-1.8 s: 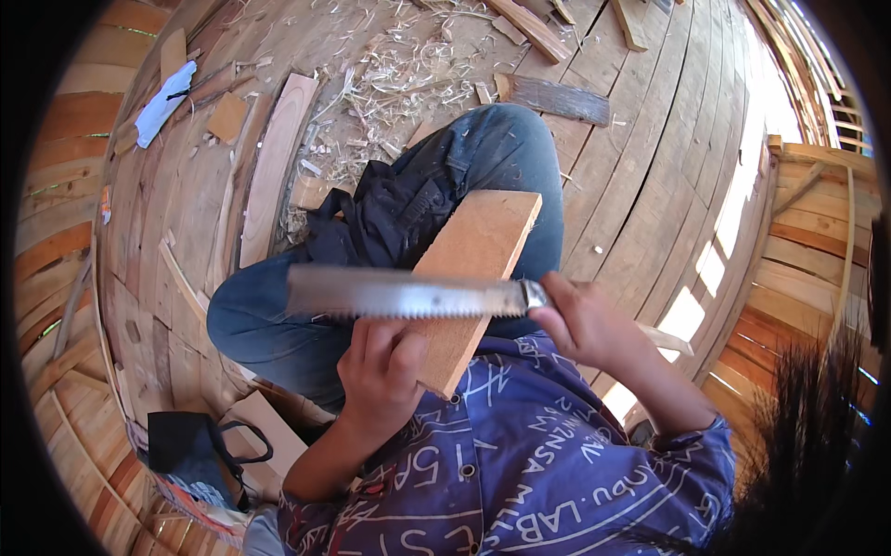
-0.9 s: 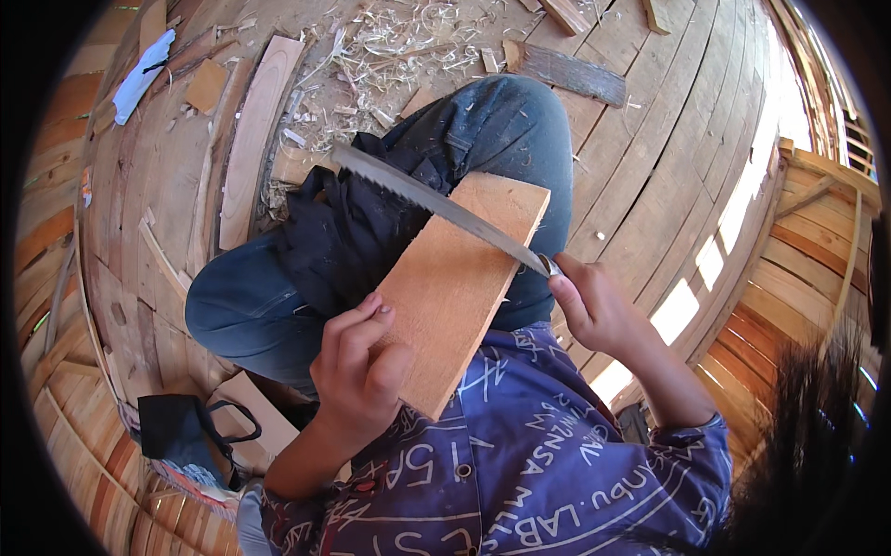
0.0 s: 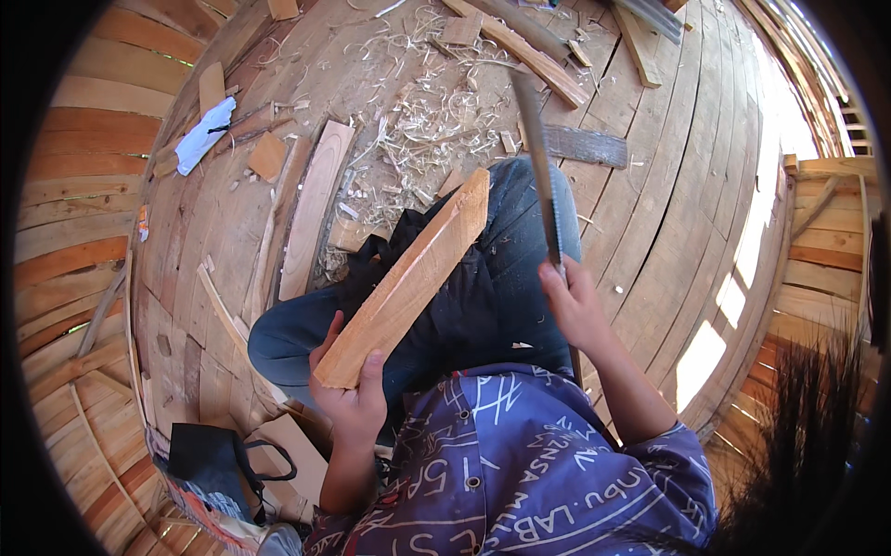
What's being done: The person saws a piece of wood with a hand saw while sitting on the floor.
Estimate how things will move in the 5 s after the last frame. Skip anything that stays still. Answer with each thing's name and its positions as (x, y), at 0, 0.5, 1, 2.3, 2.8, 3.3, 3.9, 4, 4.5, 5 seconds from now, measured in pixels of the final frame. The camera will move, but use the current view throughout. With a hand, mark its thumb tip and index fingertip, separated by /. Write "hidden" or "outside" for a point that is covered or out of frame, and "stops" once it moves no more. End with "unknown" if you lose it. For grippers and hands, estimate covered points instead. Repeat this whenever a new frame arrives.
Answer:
hand saw: (547, 215) (491, 249) (552, 194) (555, 248) (469, 293) (446, 330) (470, 309) (470, 317) (459, 307) (485, 293)
short wide orange-brown board: (411, 278) (459, 236) (466, 294) (509, 329) (494, 320) (492, 313) (494, 323) (495, 319) stops
left hand: (372, 348)/(347, 336) (505, 338)/(490, 301) (392, 292)/(361, 236) (478, 394)/(467, 374) (476, 384)/(467, 368) (469, 383)/(463, 375) (473, 379)/(464, 372) (473, 380)/(464, 373) (467, 379)/(460, 373) (466, 382)/(455, 371)
right hand: (540, 266)/(544, 280) (476, 299)/(478, 234) (538, 304)/(512, 263) (581, 286)/(593, 303) (522, 315)/(539, 323) (504, 339)/(528, 338) (518, 331)/(550, 327) (517, 331)/(548, 322) (510, 337)/(533, 334) (524, 334)/(552, 330)

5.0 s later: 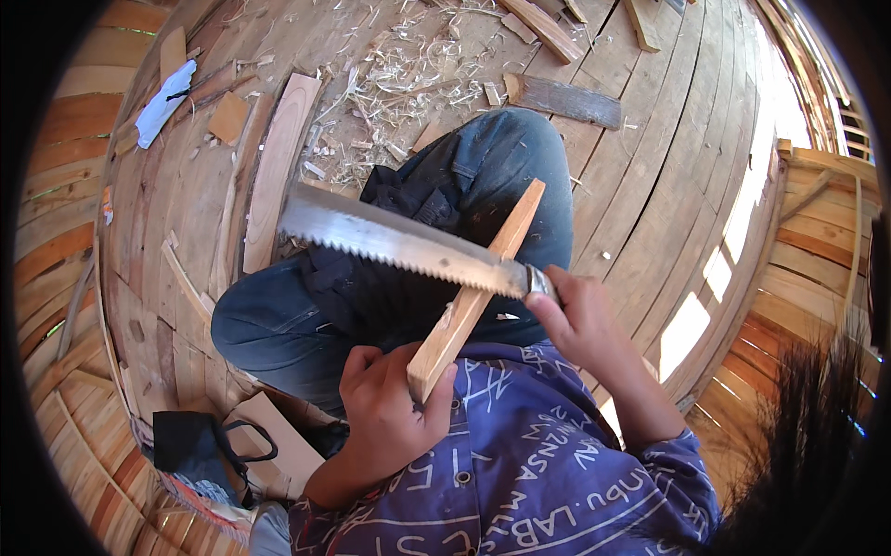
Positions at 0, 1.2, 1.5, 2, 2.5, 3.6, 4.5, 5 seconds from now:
hand saw: (466, 264) (484, 228) (447, 268) (463, 265) (490, 224) (484, 252) (503, 209) (501, 217)
short wide orange-brown board: (479, 292) (452, 285) (452, 291) (457, 294) (453, 291) (475, 294) (492, 287) (498, 294)
left hand: (447, 369)/(434, 357) (419, 353)/(412, 343) (431, 355)/(420, 346) (438, 352)/(428, 343) (434, 349)/(429, 337) (462, 353)/(449, 346) (487, 353)/(460, 363) (485, 362)/(463, 366)
right hand: (512, 313)/(541, 306) (531, 280)/(542, 291) (495, 314)/(527, 305) (516, 304)/(550, 308) (528, 277)/(528, 328) (556, 273)/(587, 263) (574, 246)/(586, 247) (552, 270)/(565, 278)

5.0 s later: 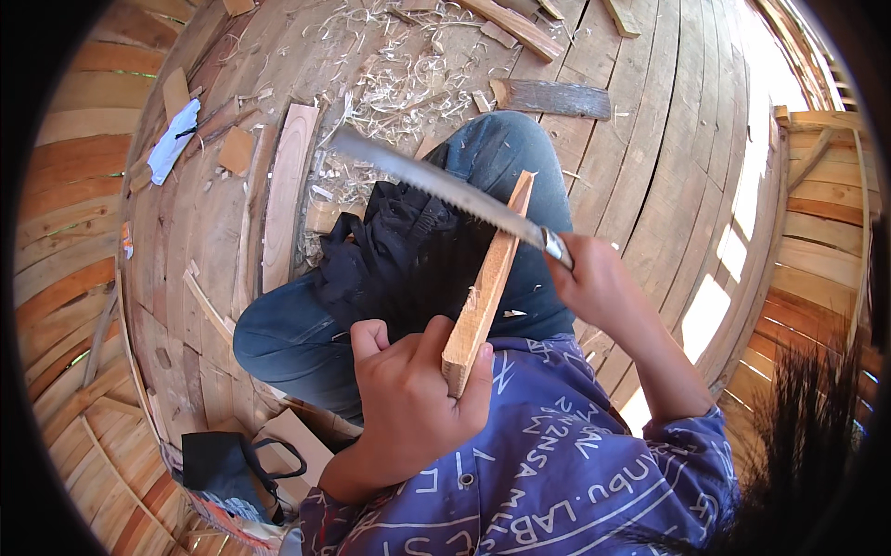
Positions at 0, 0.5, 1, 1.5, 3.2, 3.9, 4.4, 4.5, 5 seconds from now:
hand saw: (494, 213) (580, 151) (500, 221) (497, 223) (498, 197) (477, 171) (449, 163) (447, 157) (486, 177)
short wide orange-brown board: (489, 281) (493, 279) (504, 277) (500, 276) (480, 265) (455, 253) (429, 251) (426, 245) (459, 238)
left hand: (482, 347)/(462, 353) (480, 355)/(455, 369) (484, 350)/(460, 366) (481, 357)/(458, 367) (461, 355)/(434, 337) (441, 341)/(428, 319) (422, 333)/(398, 302) (424, 327)/(399, 296) (452, 330)/(421, 317)
right hand: (550, 257)/(564, 265) (595, 216)/(608, 242) (565, 253)/(575, 258) (579, 245)/(584, 248) (570, 227)/(579, 232) (567, 154)/(568, 146) (540, 152)/(536, 145) (537, 153)/(536, 147) (556, 204)/(565, 209)

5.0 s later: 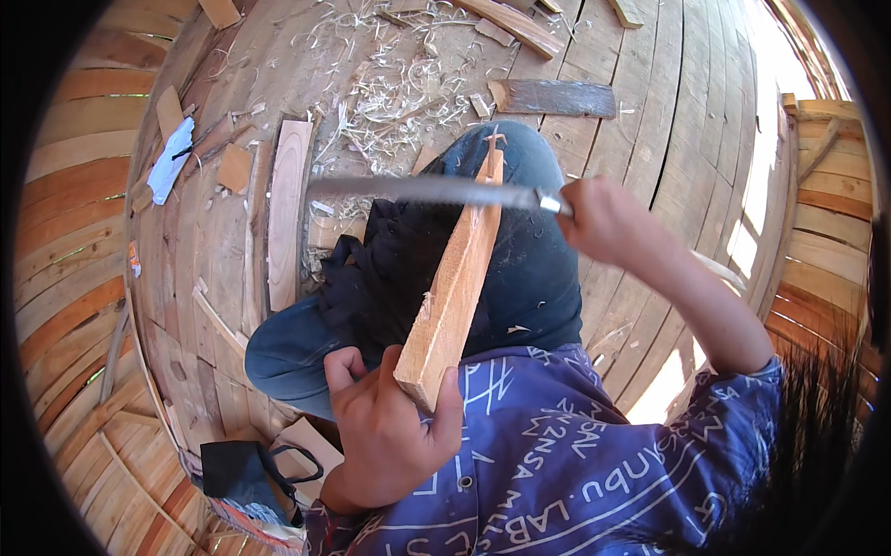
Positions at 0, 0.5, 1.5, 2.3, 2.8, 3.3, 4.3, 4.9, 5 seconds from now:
hand saw: (487, 195) (486, 181) (492, 165) (473, 299) (501, 308) (528, 233) (480, 258) (511, 194) (519, 183)
short wide orange-brown board: (458, 275) (456, 271) (473, 275) (476, 308) (487, 318) (486, 321) (472, 309) (423, 291) (402, 269)
left hand: (453, 368)/(422, 356) (441, 364)/(403, 340) (466, 396)/(443, 365) (454, 389)/(433, 345) (444, 376)/(450, 355) (450, 386)/(449, 353) (446, 380)/(436, 341) (401, 352)/(387, 335) (366, 340)/(355, 320)
right hand: (561, 223)/(571, 226) (561, 221)/(572, 227) (542, 239)/(559, 249) (517, 337)/(549, 318) (558, 317)/(593, 318) (551, 293)/(584, 298) (532, 268)/(566, 269) (528, 247)/(551, 286) (529, 243)/(550, 284)

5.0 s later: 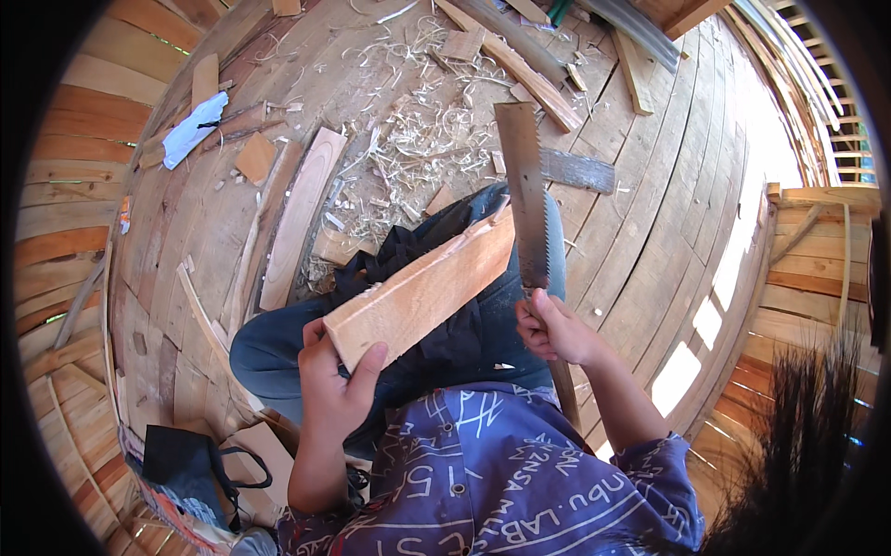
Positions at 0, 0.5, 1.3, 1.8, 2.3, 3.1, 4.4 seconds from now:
hand saw: (530, 236) (550, 236) (570, 220) (572, 215) (555, 223) (546, 224) (582, 204)
short wide orange-brown board: (425, 289) (325, 174) (378, 131) stops
small pale wood block: (338, 247) (338, 247) (338, 247) (338, 247) (342, 253) (348, 244) (287, 189)
left hand: (378, 348)/(368, 329) (290, 209)/(289, 196) (373, 190)/(352, 172) (326, 216)/(318, 207) (344, 249)/(334, 248) (336, 244)/(325, 229) (316, 169)/(286, 144)
right hand: (531, 288)/(541, 326) (526, 280)/(548, 304) (540, 277)/(559, 302) (543, 274)/(561, 301) (529, 278)/(546, 303) (525, 276)/(540, 300) (564, 258)/(575, 289)

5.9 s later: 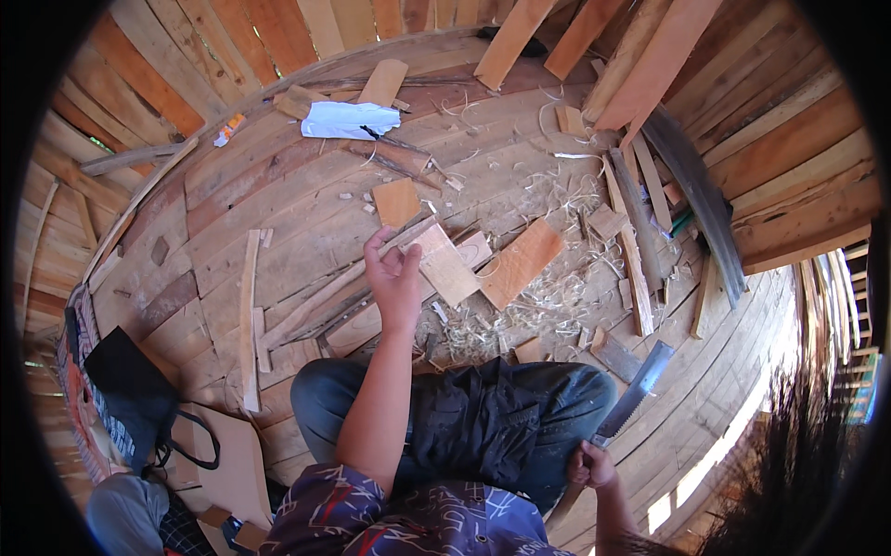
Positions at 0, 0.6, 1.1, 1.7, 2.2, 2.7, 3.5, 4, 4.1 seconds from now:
small pale wood block: (444, 267) (417, 265) (420, 270) (434, 274) (425, 261) (445, 293) (432, 283) (454, 278) (453, 279)
left hand: (413, 242)/(392, 225) (413, 261)/(412, 238) (420, 298)/(399, 257) (433, 303)/(413, 260) (429, 300)/(405, 254) (438, 329)/(429, 273) (437, 307)/(417, 273) (456, 303)/(440, 267) (457, 302)/(437, 269)
right hand: (586, 438)/(578, 464) (588, 450)/(575, 477) (595, 452)/(575, 483) (602, 439)/(584, 471) (595, 440)/(580, 469) (594, 447)/(580, 474) (568, 456)/(570, 446) (578, 433)/(574, 445) (580, 428)/(574, 447)

